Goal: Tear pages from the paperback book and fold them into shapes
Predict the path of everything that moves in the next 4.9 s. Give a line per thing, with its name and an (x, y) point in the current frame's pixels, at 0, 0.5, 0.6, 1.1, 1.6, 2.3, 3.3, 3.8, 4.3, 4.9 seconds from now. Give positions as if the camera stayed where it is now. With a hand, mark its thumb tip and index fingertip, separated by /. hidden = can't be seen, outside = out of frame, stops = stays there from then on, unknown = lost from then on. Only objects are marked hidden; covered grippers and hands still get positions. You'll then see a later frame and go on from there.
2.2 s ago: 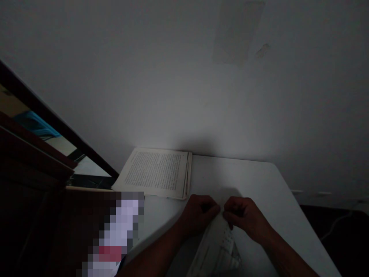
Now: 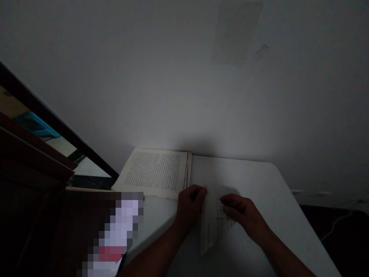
folded printed book page: (214, 219) (219, 204) (219, 204) (219, 202) (220, 203) (220, 203) (221, 201) (221, 202) (215, 199) (216, 205)
left hand: (206, 189)/(206, 198) (210, 194)/(217, 194) (211, 195)/(218, 195) (211, 196)/(215, 196) (210, 198)/(210, 196) (211, 199)/(211, 197) (214, 198)/(212, 197) (215, 200)/(211, 196) (214, 200)/(213, 194) (206, 200)/(209, 192)
right hand: (223, 208)/(219, 204) (230, 197)/(225, 192) (230, 197)/(226, 192) (229, 196)/(225, 192) (229, 195)/(227, 192) (229, 195)/(225, 192) (229, 195)/(222, 189) (229, 195)/(222, 191) (217, 214)/(223, 183) (224, 204)/(224, 189)

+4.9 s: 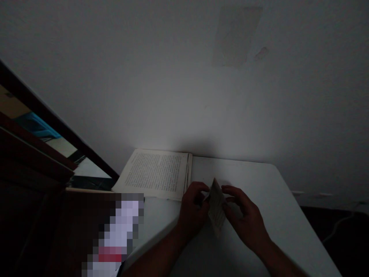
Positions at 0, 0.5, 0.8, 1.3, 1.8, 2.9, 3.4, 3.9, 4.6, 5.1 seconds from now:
folded printed book page: (216, 206) (226, 197) (228, 201) (228, 211) (232, 223) (237, 228) (235, 228) (220, 201) (217, 196) (224, 206)
left hand: (206, 201)/(209, 193) (217, 208)/(211, 186) (209, 195)/(210, 187) (208, 194)/(211, 190) (209, 196)/(214, 196) (216, 206)/(217, 201) (223, 217)/(222, 205) (208, 195)/(207, 191) (209, 193)/(207, 192) (223, 212)/(220, 202)
right hand: (225, 205)/(224, 190) (231, 197)/(235, 196) (232, 201)/(235, 197) (225, 211)/(218, 202) (229, 227)/(215, 214) unknown

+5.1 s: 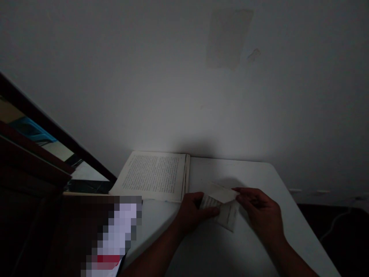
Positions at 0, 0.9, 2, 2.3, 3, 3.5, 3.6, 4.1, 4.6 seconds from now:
folded printed book page: (221, 206) (221, 206) (219, 216) (219, 216) (220, 218) (221, 220) (220, 220) (221, 221) (224, 219)
left hand: (219, 212)/(218, 203) (219, 210)/(218, 210) (221, 214)/(212, 208) (220, 213)/(213, 207) (220, 209)/(218, 206) (219, 208)/(218, 204) (219, 208)/(217, 204) (218, 207)/(217, 208) (218, 209)/(214, 209)
right hand: (237, 197)/(238, 192) (234, 202)/(231, 193) (226, 206)/(229, 197) (225, 205)/(226, 197) (225, 203)/(225, 205) (225, 205)/(225, 207) (223, 207)/(223, 209) (223, 206)/(224, 208) (227, 202)/(228, 204)

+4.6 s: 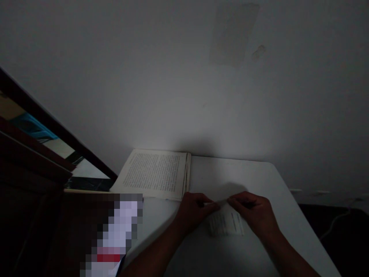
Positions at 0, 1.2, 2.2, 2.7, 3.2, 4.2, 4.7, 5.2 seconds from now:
folded printed book page: (225, 218) (230, 214) (223, 207) (220, 207) (222, 218) (229, 214) (226, 210) (220, 204)
left hand: (219, 208)/(215, 208) (221, 210)/(206, 217) (214, 198)/(205, 207) (210, 192)/(206, 197) (220, 219)/(218, 221) (223, 233)/(221, 236) (217, 227)/(200, 224) (216, 205)/(213, 207)
right hand: (228, 201)/(229, 203) (234, 196)/(235, 197) (233, 194)/(232, 196) (232, 196)/(233, 202) (232, 201)/(236, 207) (237, 198)/(239, 203) (236, 197)/(239, 201) (228, 195)/(231, 201)

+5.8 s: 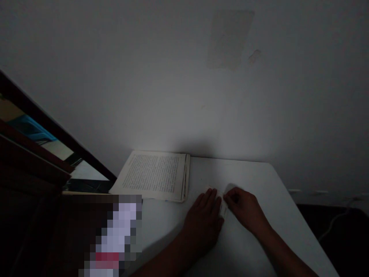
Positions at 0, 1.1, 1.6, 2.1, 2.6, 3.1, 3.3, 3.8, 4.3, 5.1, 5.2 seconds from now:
folded printed book page: (223, 207) (221, 207) (217, 199) (217, 201) (214, 204) (213, 205) (216, 207) (218, 212) (221, 209) (222, 202) (221, 204)
left hand: (222, 219)/(223, 200) (226, 231)/(221, 198) (214, 196)/(214, 205) (218, 201)/(218, 206) (215, 199)/(215, 203) (214, 198)/(215, 201) (215, 198)/(215, 201) (217, 202)/(212, 206) (221, 215)/(217, 201) (210, 201)/(200, 201) (209, 198)/(202, 205)
right hand: (225, 195)/(227, 200) (223, 193)/(229, 199) (233, 187)/(229, 181) (225, 192)/(226, 199) (221, 191)/(223, 201) (220, 191)/(221, 199) (223, 192)/(224, 200) (224, 197)/(224, 204) (228, 194)/(229, 204) (231, 190)/(231, 198) (229, 192)/(230, 199)

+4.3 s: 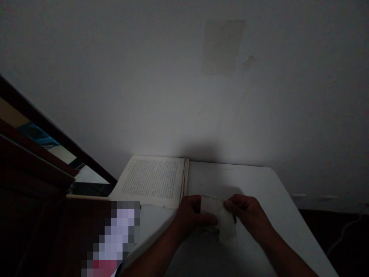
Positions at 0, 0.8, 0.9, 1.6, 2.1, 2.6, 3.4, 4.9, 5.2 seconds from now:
folded printed book page: (219, 219) (220, 211) (219, 212) (223, 215) (219, 208) (215, 209) (216, 215) (211, 218) (209, 220)
left hand: (218, 225)/(215, 209) (207, 209)/(197, 209) (206, 206)/(199, 213) (220, 230)/(223, 214) (219, 228)/(223, 212) (220, 232)/(221, 210) (221, 231)/(213, 204) (214, 235)/(208, 211) (213, 239)/(208, 214)
right hand: (225, 203)/(227, 212) (229, 198)/(230, 206) (227, 199)/(229, 207) (222, 201)/(226, 206) (227, 215)/(220, 208) (227, 218)/(220, 208) (225, 217)/(216, 201) (218, 209)/(207, 196) (208, 202)/(204, 198)

